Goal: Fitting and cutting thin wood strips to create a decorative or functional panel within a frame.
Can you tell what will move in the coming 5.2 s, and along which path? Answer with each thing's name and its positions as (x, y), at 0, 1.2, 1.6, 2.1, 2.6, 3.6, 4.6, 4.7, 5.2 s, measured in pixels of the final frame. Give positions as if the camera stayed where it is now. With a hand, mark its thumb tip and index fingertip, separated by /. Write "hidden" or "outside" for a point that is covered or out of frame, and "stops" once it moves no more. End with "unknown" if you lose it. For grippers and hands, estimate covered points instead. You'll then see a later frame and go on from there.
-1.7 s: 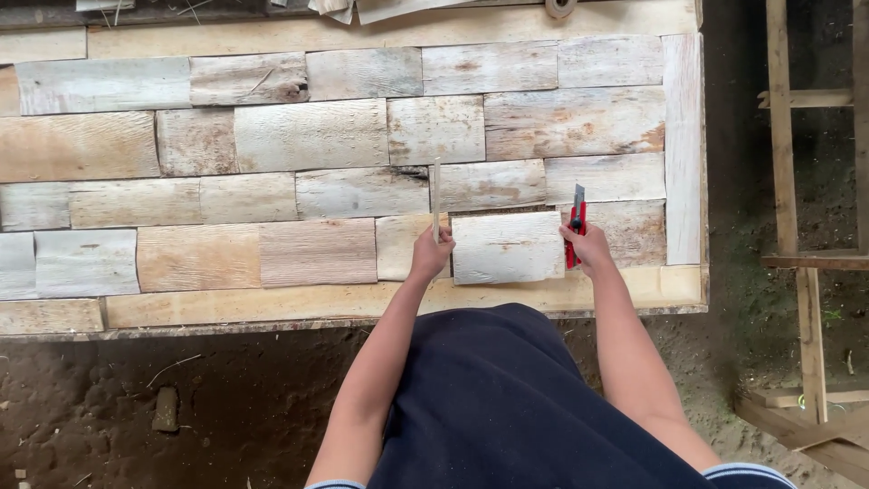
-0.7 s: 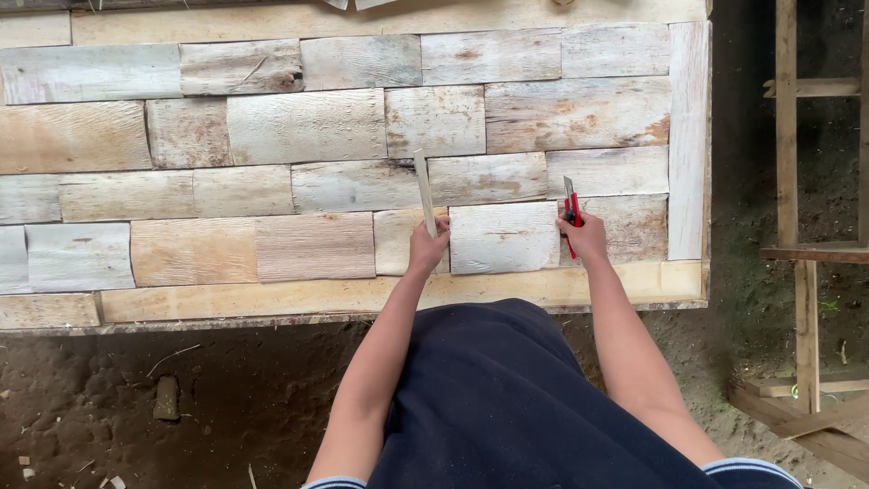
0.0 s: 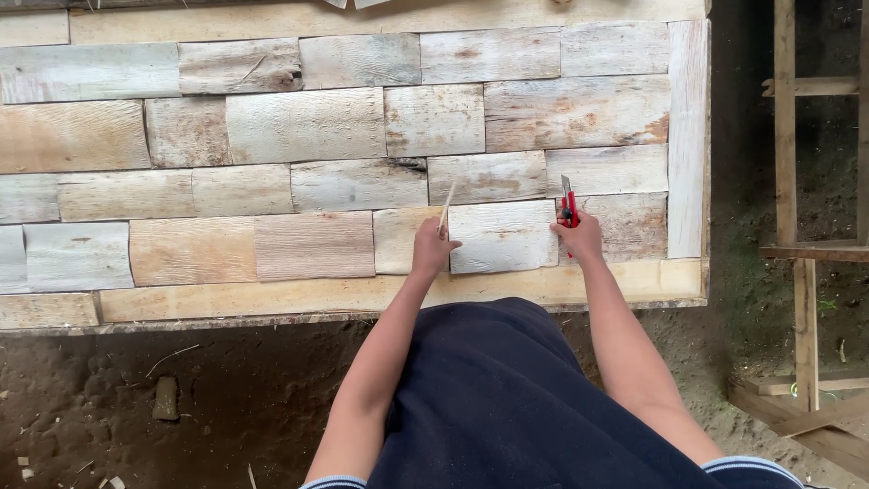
whitish rectangular wood veneer piece: (504, 236) (511, 241) (449, 242) (336, 225) (264, 232) (256, 234) (276, 231) stops
red utility knife: (569, 211) (586, 191) (548, 175) (392, 225) (310, 219) (324, 218) (300, 208) stops
narrow pale wood strip: (445, 211) (461, 182) (396, 181) (268, 204) (231, 204) (202, 210) stops
left hand: (457, 243)/(442, 235) (473, 220)/(446, 219) (416, 235)/(397, 235) (311, 237)/(294, 247) (252, 247)/(235, 253) (237, 221)/(213, 193) (298, 248)/(287, 202) stops
right hand: (553, 227)/(559, 216) (567, 213)/(571, 209) (519, 179)/(529, 181) (367, 233)/(377, 225) (293, 231)/(298, 225) (311, 220)/(320, 223) (288, 214)/(310, 216) (288, 217)/(307, 217) (293, 224)/(310, 222)

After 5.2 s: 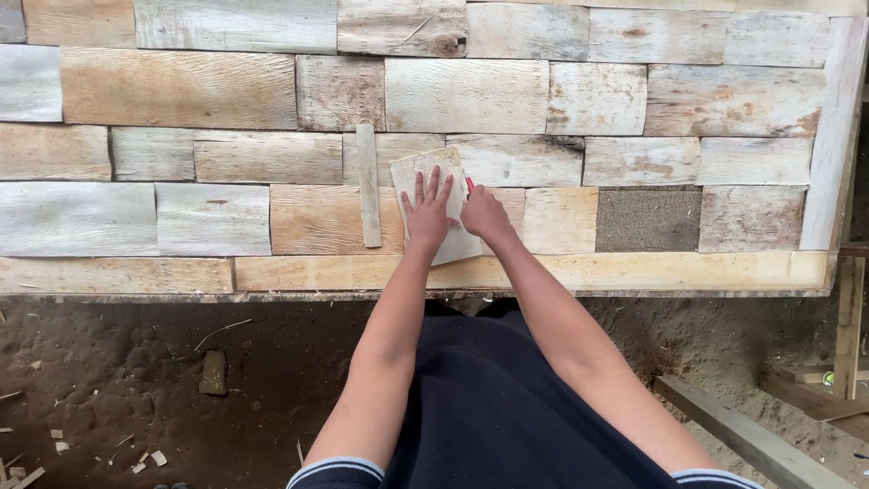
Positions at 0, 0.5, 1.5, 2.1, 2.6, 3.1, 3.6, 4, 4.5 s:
red utility knife: (471, 190) (476, 208) (472, 176) (466, 166) (470, 189) (473, 203) (477, 218) (481, 236) (492, 262)
right hand: (465, 201)/(476, 200) (470, 220)/(482, 219) (464, 185)/(477, 187) (456, 176)/(470, 180) (463, 199)/(475, 201) (465, 214)/(476, 216) (469, 228)/(482, 230) (472, 246)/(484, 248) (482, 274)/(491, 276)

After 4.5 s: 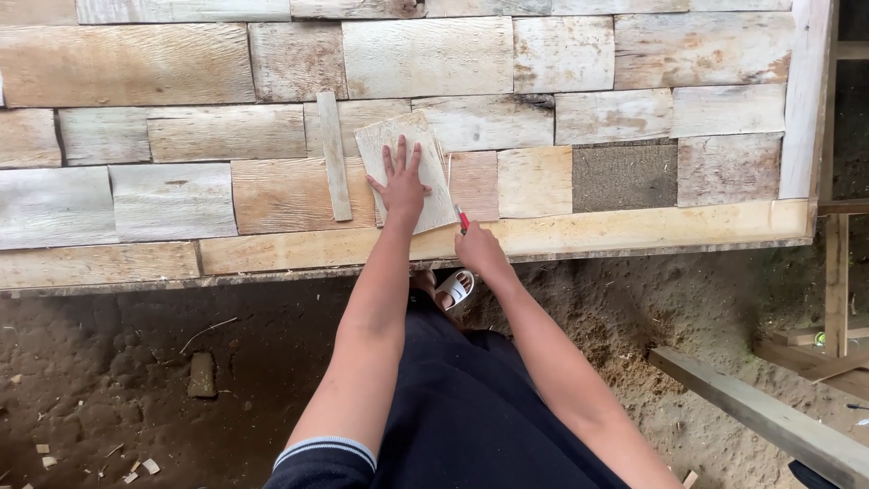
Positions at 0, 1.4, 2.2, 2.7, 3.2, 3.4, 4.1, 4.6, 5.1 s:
red utility knife: (464, 224) (433, 129) (443, 157) (445, 168) (449, 185) (450, 189) (461, 222) (468, 238) (480, 188)
left hand: (427, 192)/(419, 145) (431, 192)/(422, 146) (428, 193)/(422, 146) (426, 192)/(421, 146) (430, 193)/(422, 146) (431, 193)/(422, 146) (432, 193)/(421, 146) (432, 193)/(422, 146) (421, 191)/(391, 154)
right hand: (454, 237)/(466, 240) (424, 141)/(438, 146) (440, 166)/(450, 168) (438, 179)/(450, 182) (440, 196)/(454, 199) (442, 202)/(456, 204) (451, 235)/(464, 238) (458, 254)/(469, 256) (465, 205)/(476, 205)

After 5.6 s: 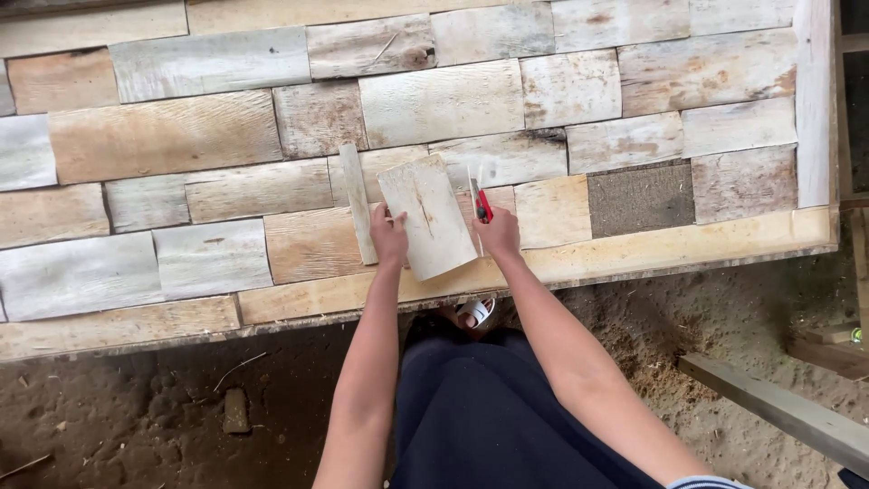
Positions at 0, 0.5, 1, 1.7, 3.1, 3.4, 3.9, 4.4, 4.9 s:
whitish rectangular wood veneer piece: (426, 217) (368, 195) (444, 174) (620, 201) (643, 199) (643, 199) (653, 197) stops
red utility knife: (482, 205) (444, 204) (530, 192) (700, 191) (715, 183) (711, 184) (707, 179) (694, 184) (725, 164)
left hand: (406, 213)/(391, 201) (336, 214)/(330, 209) (416, 206)/(401, 195) (569, 218)/(555, 195) (591, 216)/(583, 194) (594, 217)/(587, 195) (607, 216)/(613, 183) (614, 221)/(606, 185) (608, 222)/(598, 181)
right hand: (472, 222)/(479, 226) (423, 225)/(432, 210) (503, 189)/(512, 184) (678, 203)/(684, 198) (698, 200)/(699, 198) (694, 200)/(695, 197) (697, 198)/(704, 184) (700, 200)/(693, 176) (702, 173)/(709, 164)

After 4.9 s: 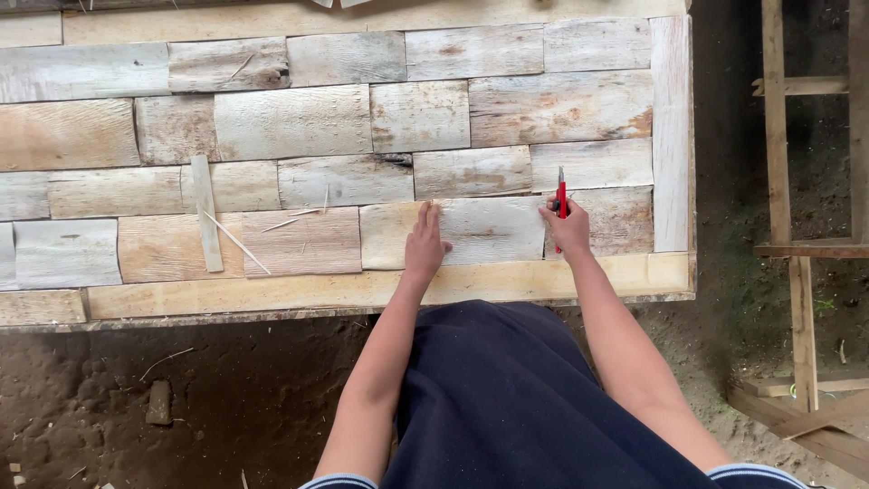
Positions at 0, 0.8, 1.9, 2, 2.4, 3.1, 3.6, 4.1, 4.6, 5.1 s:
whitish rectangular wood veneer piece: (490, 230) (470, 222) (253, 184) (241, 186) (232, 161) (225, 109) stops
red utility knife: (561, 201) (549, 181) (331, 196) (321, 195) (301, 172) (288, 121) (259, 107) (253, 111) (261, 135) (268, 156)
left hand: (449, 249)/(436, 208) (443, 240)/(421, 192) (222, 193)/(197, 176) (221, 199)/(203, 171) (250, 188)/(243, 158) (255, 136)/(242, 99) (265, 140)/(250, 99) stops
right hand: (537, 208)/(548, 199) (525, 184)/(532, 177) (309, 211)/(323, 203) (296, 206)/(313, 199) (279, 182)/(294, 178) (269, 132)/(282, 130) (248, 120)/(266, 123) (242, 119)/(262, 128) (250, 145)/(271, 152) (258, 166)/(279, 171)

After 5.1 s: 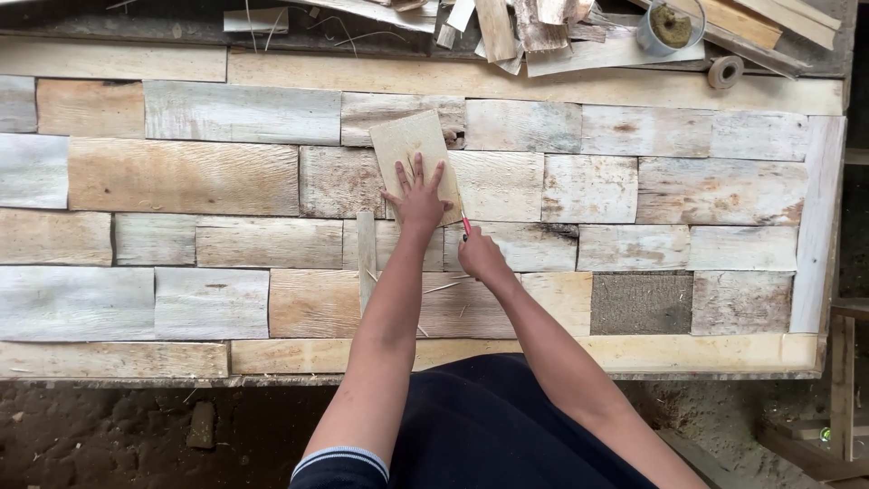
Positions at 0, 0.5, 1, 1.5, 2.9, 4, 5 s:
whitish rectangular wood veneer piece: (417, 171) (419, 170) (469, 176) (545, 275) (650, 308) (649, 308) (644, 311)
red utility knife: (467, 230) (491, 252) (546, 276) (622, 308) (719, 320) (708, 302) (686, 291)
left hand: (451, 206)/(442, 164) (414, 190)/(405, 160) (451, 224)/(456, 229) (504, 307)/(502, 292) (596, 323)/(591, 303) (604, 328)/(603, 301) (548, 323)/(554, 309)
right hand: (461, 241)/(471, 243) (481, 259)/(483, 268) (548, 252)/(529, 258) (601, 300)/(611, 293) (700, 323)/(700, 315) (692, 309)/(703, 299) (668, 298)/(675, 293)

